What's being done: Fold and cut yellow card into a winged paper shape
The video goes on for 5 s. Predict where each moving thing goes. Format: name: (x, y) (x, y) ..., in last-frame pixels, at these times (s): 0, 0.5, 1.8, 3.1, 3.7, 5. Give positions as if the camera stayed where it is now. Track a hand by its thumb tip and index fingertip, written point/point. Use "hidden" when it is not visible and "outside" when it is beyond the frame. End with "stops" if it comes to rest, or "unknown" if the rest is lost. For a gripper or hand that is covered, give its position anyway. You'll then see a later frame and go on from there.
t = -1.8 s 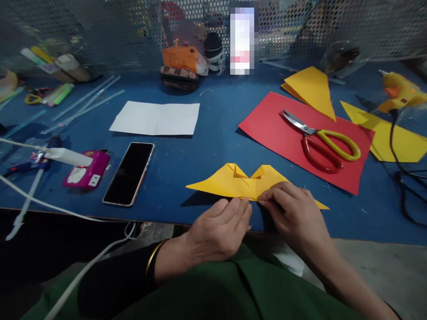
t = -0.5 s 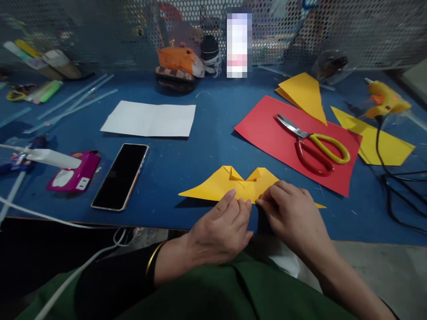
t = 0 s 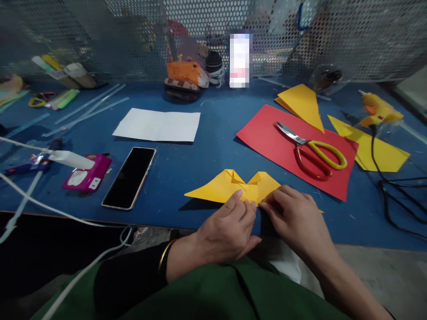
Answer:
left hand: (261, 237)/(256, 207) (258, 235)/(256, 207) (269, 237)/(268, 207) (274, 235)/(274, 207) (277, 239)/(280, 206) (283, 242)/(288, 205)
right hand: (264, 201)/(271, 210) (268, 200)/(275, 210) (274, 200)/(278, 208) (284, 203)/(289, 208) (287, 201)/(290, 208) (297, 201)/(299, 208)

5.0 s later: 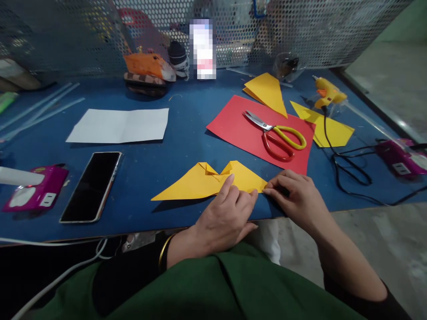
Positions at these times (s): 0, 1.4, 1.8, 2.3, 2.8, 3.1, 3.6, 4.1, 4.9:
left hand: (257, 225)/(257, 190) (254, 222)/(255, 189) (255, 223)/(253, 190) (248, 217)/(251, 192) (239, 223)/(229, 193) (231, 223)/(226, 195) (209, 207)/(206, 197) (203, 192)/(201, 198) (200, 192)/(196, 199)
right hand: (265, 185)/(268, 191) (254, 218)/(258, 192) (270, 216)/(279, 189) (243, 222)/(255, 190) (242, 221)/(254, 190) (230, 217)/(233, 194) (218, 222)/(217, 196) (215, 224)/(215, 196) (211, 219)/(208, 198)

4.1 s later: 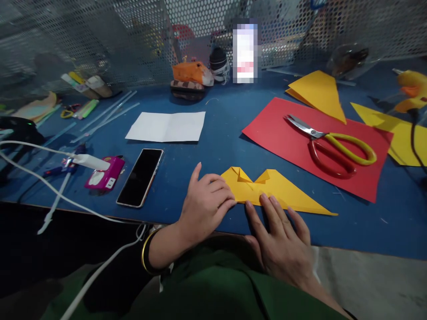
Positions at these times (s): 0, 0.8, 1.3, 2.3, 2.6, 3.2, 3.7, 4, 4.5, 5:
left hand: (236, 197)/(233, 203) (232, 196)/(228, 203) (226, 195)/(224, 201) (220, 196)/(217, 202) (222, 197)/(217, 203) (211, 195)/(206, 202) (207, 195)/(202, 202) (207, 196)/(202, 202) (207, 201)/(207, 204) (209, 198)/(207, 202)
right hand: (245, 233)/(248, 203) (242, 227)/(240, 204) (241, 225)/(240, 203) (235, 226)/(232, 204) (227, 226)/(227, 202) (226, 225)/(223, 202) (225, 227)/(221, 204) (225, 225)/(222, 205) (223, 199)/(224, 204) (224, 198)/(223, 205)

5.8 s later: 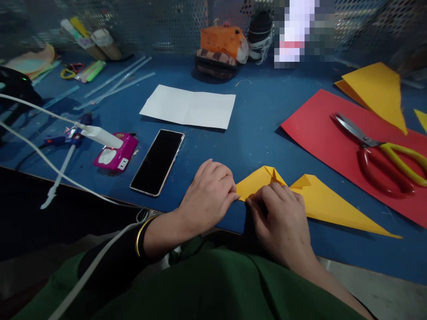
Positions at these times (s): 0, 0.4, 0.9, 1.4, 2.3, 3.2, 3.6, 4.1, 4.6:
left hand: (238, 192)/(233, 195) (238, 195)/(232, 198) (239, 196)/(230, 198) (240, 196)/(230, 198) (240, 194)/(231, 198) (235, 193)/(227, 198) (225, 191)/(219, 197) (221, 190)/(218, 197) (215, 191)/(214, 198)
right hand: (253, 198)/(256, 208) (252, 199)/(257, 209) (252, 199)/(256, 209) (261, 220)/(262, 205) (252, 223)/(257, 204) (237, 227)/(246, 202) (237, 223)/(242, 199) (222, 225)/(229, 197) (222, 223)/(223, 197)

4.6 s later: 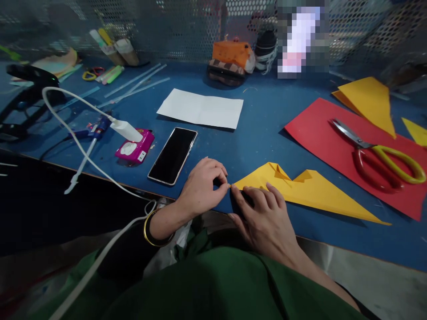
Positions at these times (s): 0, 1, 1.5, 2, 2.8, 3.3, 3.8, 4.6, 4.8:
left hand: (225, 182)/(224, 188) (231, 213)/(244, 190) (277, 233)/(265, 193) (241, 215)/(235, 189) (273, 230)/(276, 198) (304, 249)/(307, 202) (294, 233)/(305, 201) (303, 235)/(310, 200) (300, 233)/(307, 201)
right hand: (231, 211)/(232, 188) (251, 212)/(253, 190) (277, 215)/(279, 195) (278, 215)/(279, 195) (304, 216)/(301, 201) (336, 221)/(337, 206) (312, 231)/(313, 206) (361, 240)/(398, 216) (332, 240)/(369, 215)

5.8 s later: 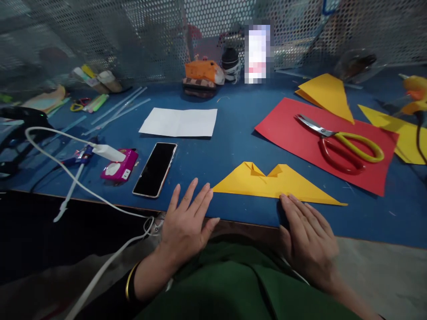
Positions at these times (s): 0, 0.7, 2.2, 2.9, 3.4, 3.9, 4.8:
left hand: (217, 216)/(216, 191) (251, 220)/(260, 195) (233, 226)/(222, 192) (235, 222)/(229, 193) (273, 233)/(274, 200) (255, 205)/(271, 194) (266, 189)/(262, 194)
right hand: (281, 223)/(285, 199) (279, 220)/(287, 197) (278, 219)/(282, 196) (276, 217)/(281, 194) (313, 220)/(327, 194) (311, 210)/(299, 201) (283, 192)/(277, 195)

